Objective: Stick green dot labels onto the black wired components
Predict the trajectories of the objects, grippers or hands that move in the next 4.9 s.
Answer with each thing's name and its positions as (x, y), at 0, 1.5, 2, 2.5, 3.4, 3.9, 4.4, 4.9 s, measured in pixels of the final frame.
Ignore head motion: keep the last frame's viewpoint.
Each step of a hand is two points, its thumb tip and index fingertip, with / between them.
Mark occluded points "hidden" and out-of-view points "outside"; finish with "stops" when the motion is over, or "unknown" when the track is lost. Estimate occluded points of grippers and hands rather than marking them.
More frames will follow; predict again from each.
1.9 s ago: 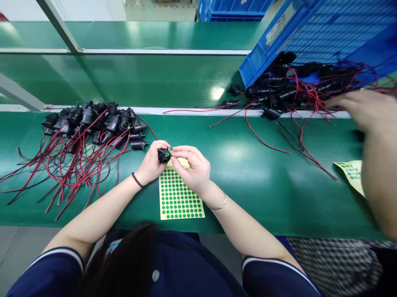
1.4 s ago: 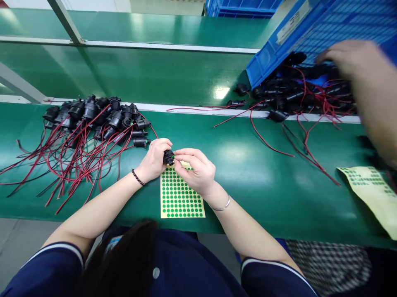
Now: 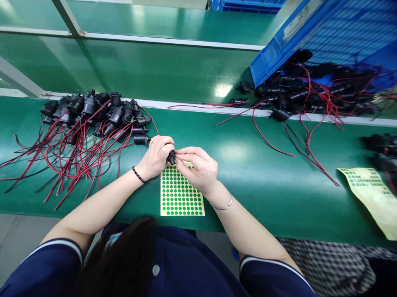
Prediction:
black component with red wire: (171, 157) (156, 135) outside (43, 104) hidden hidden hidden hidden
black component with red wire: (239, 101) (239, 101) (239, 101) (239, 101) (193, 101) (155, 101) (172, 150) (171, 153)
left hand: (172, 152)/(176, 150) (157, 131)/(157, 125) (3, 83)/outside (65, 100)/(38, 71) (164, 147)/(166, 137) (153, 92)/(163, 93) (174, 157)/(177, 147) (175, 162)/(176, 151)
right hand: (178, 157)/(174, 159) (189, 147)/(186, 142) (192, 145)/(189, 142) (200, 128)/(200, 122) unknown

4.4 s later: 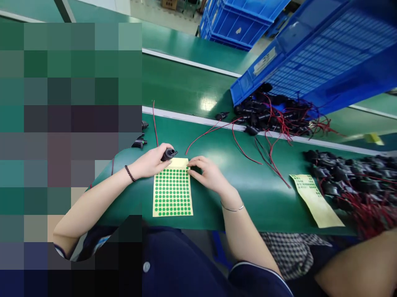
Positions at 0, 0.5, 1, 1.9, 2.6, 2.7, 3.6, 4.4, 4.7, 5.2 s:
green dot label: hidden hidden (176, 157) (169, 155) hidden hidden (167, 157) (167, 160) hidden hidden
left hand: (169, 160)/(172, 151) (168, 166)/(170, 155) (166, 160)/(165, 153) (161, 158)/(166, 154) (163, 158)/(167, 152) (164, 158)/(167, 152) (167, 158)/(164, 151) (165, 159)/(165, 156) stops
right hand: (189, 170)/(186, 168) (186, 171)/(184, 170) (179, 157)/(180, 159) (168, 158)/(168, 159) (168, 157)/(172, 151) (167, 157)/(172, 150) (172, 157)/(175, 153) (171, 162)/(168, 163) stops

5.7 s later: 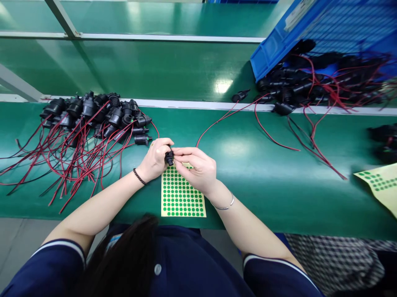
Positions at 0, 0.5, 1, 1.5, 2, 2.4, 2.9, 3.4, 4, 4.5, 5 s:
black component with red wire: (169, 158) (166, 156) outside (77, 99) hidden hidden hidden hidden hidden hidden hidden
black component with red wire: (239, 97) (239, 97) (239, 97) (239, 97) (242, 97) (205, 76) (133, 134) (153, 159) (152, 156) (155, 159) (159, 162)
yellow sheet of green dot labels: (182, 191) (182, 191) (182, 191) (182, 191) (182, 191) (182, 191) (182, 191) (185, 183) (177, 177) (180, 180) (183, 182)
left hand: (173, 155)/(172, 153) (174, 155)/(171, 151) outside (83, 102)/(68, 97) (117, 112)/(104, 96) (178, 121)/(174, 102) (161, 133)/(150, 128) (169, 161)/(157, 160) (166, 162)/(167, 150) (168, 166)/(168, 154) (170, 171)/(171, 158)
right hand: (176, 159)/(172, 161) (178, 161)/(168, 157) (192, 153)/(190, 144) (193, 146)/(188, 144) (233, 94)/(244, 90) (196, 92)/(209, 61) (208, 164)/(206, 160) (206, 162)/(209, 155) (177, 167)/(179, 152) (179, 168)/(180, 160) (181, 169)/(182, 162)

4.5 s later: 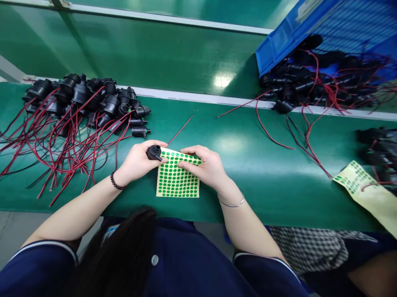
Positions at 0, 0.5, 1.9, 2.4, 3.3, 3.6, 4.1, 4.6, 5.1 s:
yellow sheet of green dot labels: (178, 174) (181, 176) (178, 181) (178, 183) (180, 175) (178, 173) (181, 178) (175, 173) (176, 176)
left hand: (166, 160)/(167, 148) (168, 165)/(170, 151) (175, 165)/(167, 159) (172, 163)/(165, 156) (166, 156)/(155, 149) (163, 154)/(152, 145) (167, 157)/(155, 149) (170, 156)/(155, 148) (173, 159)/(158, 150)
right hand: (177, 162)/(179, 154) (179, 163)/(181, 156) (183, 166)/(184, 168) (180, 169)/(183, 171) (186, 164)/(192, 166) (193, 160)/(194, 161) (195, 159)/(199, 161) (186, 163)/(189, 147) (180, 164)/(182, 153)

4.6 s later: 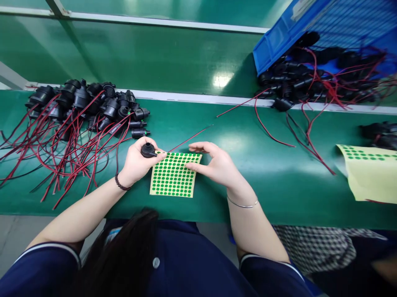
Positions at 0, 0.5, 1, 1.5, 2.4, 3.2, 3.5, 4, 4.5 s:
black component with red wire: (148, 150) (150, 153) (157, 155) (158, 153) (140, 139) (160, 153) stops
yellow sheet of green dot labels: (174, 174) (176, 177) (181, 183) (184, 180) (182, 175) stops
green dot label: hidden hidden hidden (171, 157) (191, 142) (165, 155) (166, 156) hidden hidden
left hand: (169, 156)/(155, 150) (172, 159)/(157, 152) (174, 164)/(163, 155) (173, 161)/(163, 154) (154, 145)/(140, 133) (161, 156)/(163, 148) (160, 155)/(165, 151) (161, 154)/(165, 151) (162, 156)/(163, 148)
right hand: (186, 163)/(189, 148) (180, 165)/(181, 154) (183, 165)/(183, 160) (174, 157)/(172, 157) (190, 143)/(192, 145) (165, 158)/(169, 157) (166, 158)/(169, 157) (167, 158)/(168, 157) (163, 157)/(165, 151)

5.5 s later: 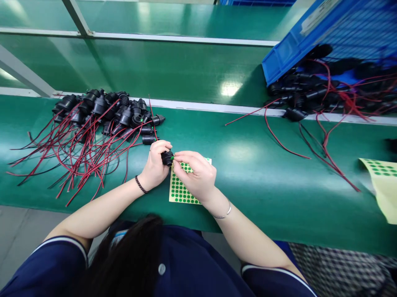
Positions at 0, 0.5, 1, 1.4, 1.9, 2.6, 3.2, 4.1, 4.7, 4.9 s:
black component with red wire: (167, 158) (169, 160) (169, 159) (171, 160) (171, 160) outside (71, 97) hidden hidden hidden
black component with red wire: hidden hidden hidden hidden hidden hidden hidden (272, 84) (160, 120) (167, 129)
green dot label: (172, 158) hidden hidden hidden hidden outside hidden hidden hidden hidden
left hand: (170, 156)/(169, 152) (171, 156)/(172, 156) (172, 156)/(171, 155) (172, 157)/(173, 156) (173, 157)/(175, 155) (34, 114)/outside (78, 103)/(64, 99) (161, 136)/(162, 128) (170, 117)/(161, 111) (176, 136)/(168, 122)
right hand: (176, 161)/(171, 161) (177, 162)/(169, 164) (177, 160)/(171, 161) (178, 161)/(173, 162) (178, 161)/(172, 163) (197, 148)/(195, 145) (193, 148)/(191, 146) (287, 64)/(275, 78) (194, 146)/(191, 146) (180, 160)/(178, 155)

